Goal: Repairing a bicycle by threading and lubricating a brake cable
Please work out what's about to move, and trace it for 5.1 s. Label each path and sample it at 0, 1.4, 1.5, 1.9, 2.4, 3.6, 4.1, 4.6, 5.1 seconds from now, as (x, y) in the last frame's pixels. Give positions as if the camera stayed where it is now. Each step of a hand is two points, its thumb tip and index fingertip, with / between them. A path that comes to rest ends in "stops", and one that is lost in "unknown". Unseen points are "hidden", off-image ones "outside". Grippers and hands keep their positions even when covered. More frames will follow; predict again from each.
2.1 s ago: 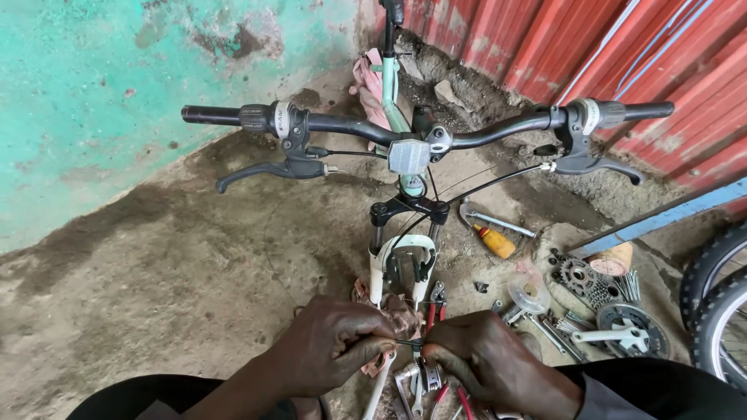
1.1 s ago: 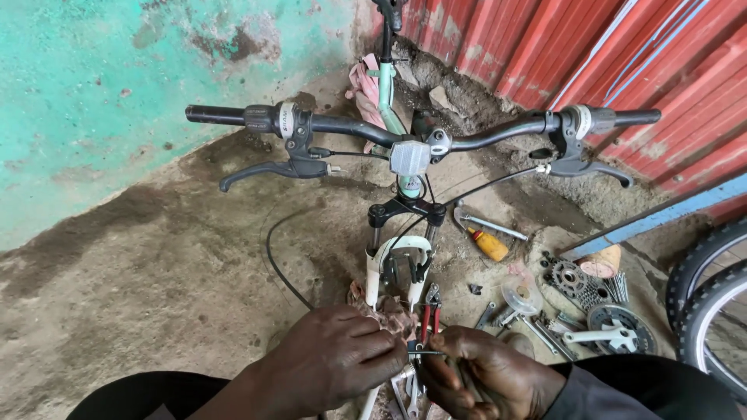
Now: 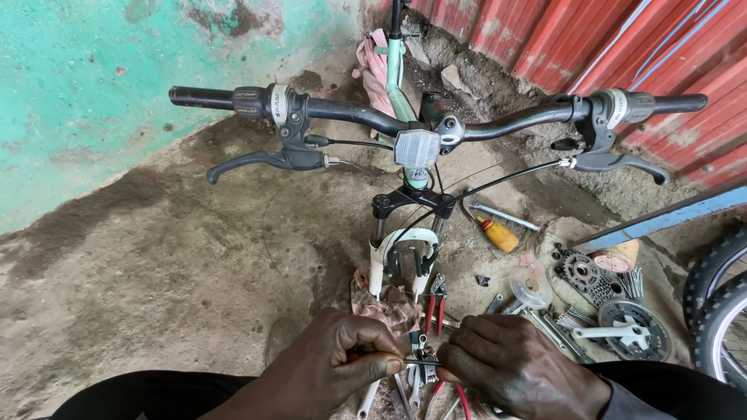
black brake cable housing: (418, 362) (296, 289) (293, 286) (297, 290) (312, 247) (410, 279) (315, 276) (319, 266) (311, 277)
red-handled cable cutters: (435, 303) (435, 303) (435, 303) (435, 303) (435, 303) (435, 303) (435, 303) (435, 303) (442, 283)
dirty pinkish-brown rag: (385, 307) (385, 307) (385, 307) (385, 307) (385, 307) (385, 307) (393, 328) (367, 382) (374, 376)
left hand: (396, 368)/(395, 377) (402, 359)/(407, 352) (401, 349)/(400, 346) (395, 375)/(409, 362) (332, 284)/(341, 286) (405, 273)/(405, 276) (389, 283)/(395, 287) (393, 275)/(398, 286) (405, 294)/(398, 304)
right hand: (440, 369)/(454, 358) (457, 339)/(453, 387) (446, 337)/(456, 394) (451, 375)/(475, 374) (534, 284)/(522, 276) (413, 298)/(421, 290) (377, 344)/(375, 323) (397, 354)/(397, 366) (424, 312)/(446, 309)

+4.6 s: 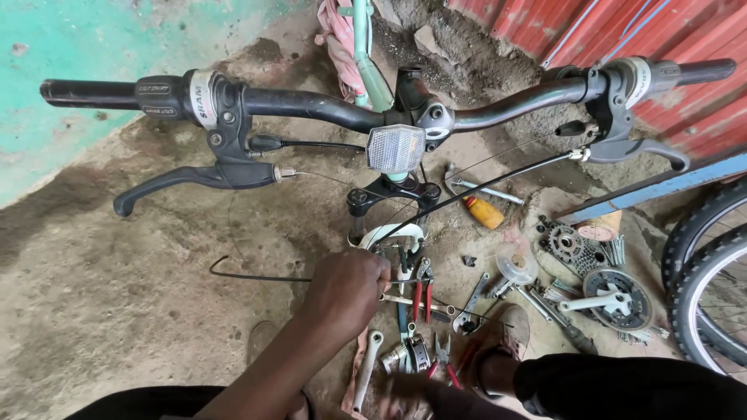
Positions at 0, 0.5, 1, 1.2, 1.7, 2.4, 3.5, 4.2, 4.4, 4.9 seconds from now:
black brake cable housing: (286, 279) (279, 290) (275, 278) (220, 294) (245, 321) (284, 317) (288, 320) (302, 334) (303, 332) (412, 277)
red-handled cable cutters: (423, 289) (433, 269) outside outside outside (509, 403) outside (511, 408) stops
dirty pinkish-brown rag: (356, 385) (362, 382) (370, 379) stops
left hand: (374, 281)/(380, 294) (390, 299)/(382, 310) (361, 279)/(374, 289) (353, 260)/(353, 259) (371, 272)/(371, 268) (396, 272)/(397, 272) (390, 279)/(408, 268) (405, 281)/(409, 279) (406, 283)/(410, 279) (414, 291)/(414, 286)
right hand: (387, 344)/(387, 357) (413, 296)/(436, 291) (421, 342)/(426, 355) (463, 371)/(442, 353) (484, 285)/(441, 341) (427, 331)/(418, 291) (421, 346)/(407, 297) (419, 329)/(427, 295) (416, 323)/(411, 294) (413, 316)/(420, 309)

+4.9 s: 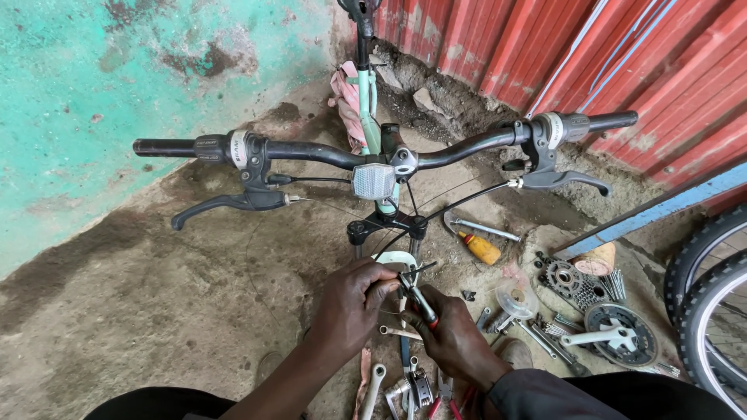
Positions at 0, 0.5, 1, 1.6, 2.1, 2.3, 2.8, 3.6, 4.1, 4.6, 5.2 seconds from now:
black brake cable housing: (394, 276) (385, 289) (377, 347) (398, 278) (371, 346) (362, 356) (359, 356) (323, 375) (369, 357) (363, 362) (357, 365)
red-handled cable cutters: (420, 301) (437, 301) (434, 297) (430, 296) (428, 297) (427, 297) (425, 302) (421, 307) (464, 288) stops
left hand: (396, 288)/(396, 284) (392, 294)/(393, 293) (396, 288)/(401, 290) (396, 287)/(399, 280) (397, 291)/(399, 288) (398, 293)/(398, 290) (392, 297)/(397, 291) (385, 300)/(387, 300) (393, 306)/(390, 301) (394, 293)/(395, 290) (398, 289)/(399, 286)
right hand: (401, 319)/(408, 313) (415, 311)/(425, 306) (438, 308)/(450, 267) (426, 308)/(425, 273) (439, 311)/(433, 286) (434, 313)/(432, 277) (434, 317)/(432, 277) (426, 317)/(430, 289) (438, 297)/(440, 271) (445, 301)/(446, 272) (476, 262)/(441, 292)

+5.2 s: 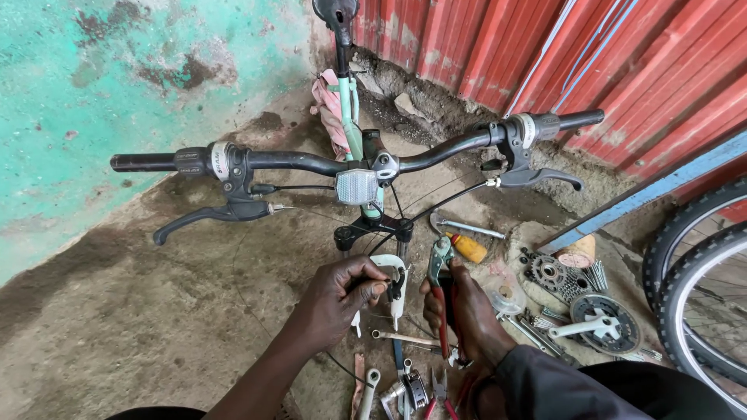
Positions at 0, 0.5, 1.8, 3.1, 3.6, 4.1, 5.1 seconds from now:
black brake cable housing: (344, 369) (348, 357) (398, 293) (437, 295) (401, 312) (355, 335) (376, 336)
red-handled cable cutters: (444, 289) hidden (436, 348) stops
yellow oil bottle with red cap: (468, 247) (468, 247) (468, 247) (468, 247) (463, 262) (459, 277) (466, 235)
left hand: (382, 292)/(382, 289) (383, 278)/(384, 272) (365, 268)/(367, 266) (382, 322)/(383, 327) unknown
right hand: (457, 261)/(425, 293) (452, 342)/(478, 326) (433, 288)/(424, 292) (487, 280)/(485, 283) (448, 280)/(458, 276) (451, 299)/(463, 271) (453, 275)/(470, 205)

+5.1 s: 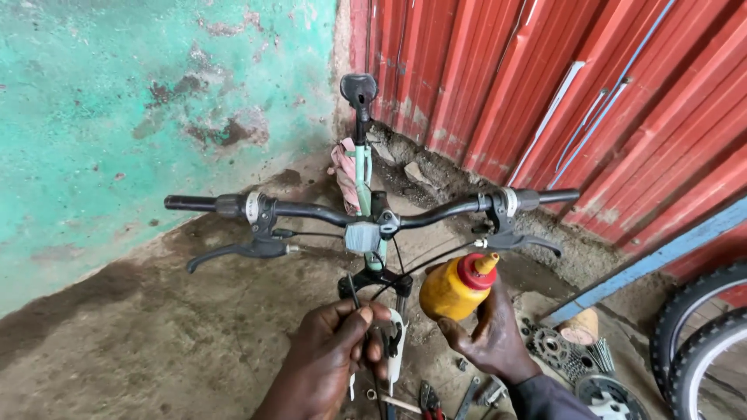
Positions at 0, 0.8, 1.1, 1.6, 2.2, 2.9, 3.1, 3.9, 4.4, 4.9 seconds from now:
black brake cable housing: (373, 367) (399, 376) (404, 362) (377, 397) (428, 320) (408, 319) (393, 304) (391, 277) (415, 301) (413, 302)
yellow oil bottle with red cap: (455, 288) (446, 285) (447, 271) (499, 212) (454, 225) (469, 215) (472, 218) (485, 216) (514, 216) (507, 217)
left hand: (372, 313)/(391, 319) (369, 296)/(379, 291) (349, 277)/(367, 286) (388, 320)/(405, 327) (424, 335)/(426, 337) (414, 331)/(422, 345) (399, 315)/(412, 330) (396, 286)/(408, 301) (418, 308)/(432, 324) (414, 314)/(427, 323)
right hand: (444, 323)/(460, 263) (431, 323)/(448, 264) (437, 312)/(451, 253) (529, 232)/(502, 198) (482, 217)/(450, 199) (511, 195)/(461, 195) (513, 198)/(461, 200) (505, 202)/(475, 196) (530, 211)/(501, 201) (522, 213)/(492, 210)

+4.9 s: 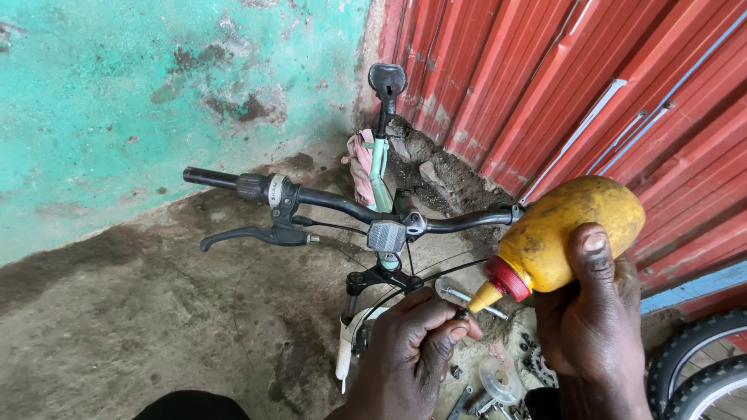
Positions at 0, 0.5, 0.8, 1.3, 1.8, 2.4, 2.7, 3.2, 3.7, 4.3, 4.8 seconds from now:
right hand: (601, 234)/(552, 224) (597, 235)/(555, 221) (600, 235)/(558, 223) (604, 232)/(559, 221) (602, 236)/(564, 220) (601, 235)/(564, 222) (603, 235)/(567, 219) (604, 233)/(564, 220) (601, 236)/(568, 216) (606, 237)/(576, 214) (606, 237)/(579, 213)

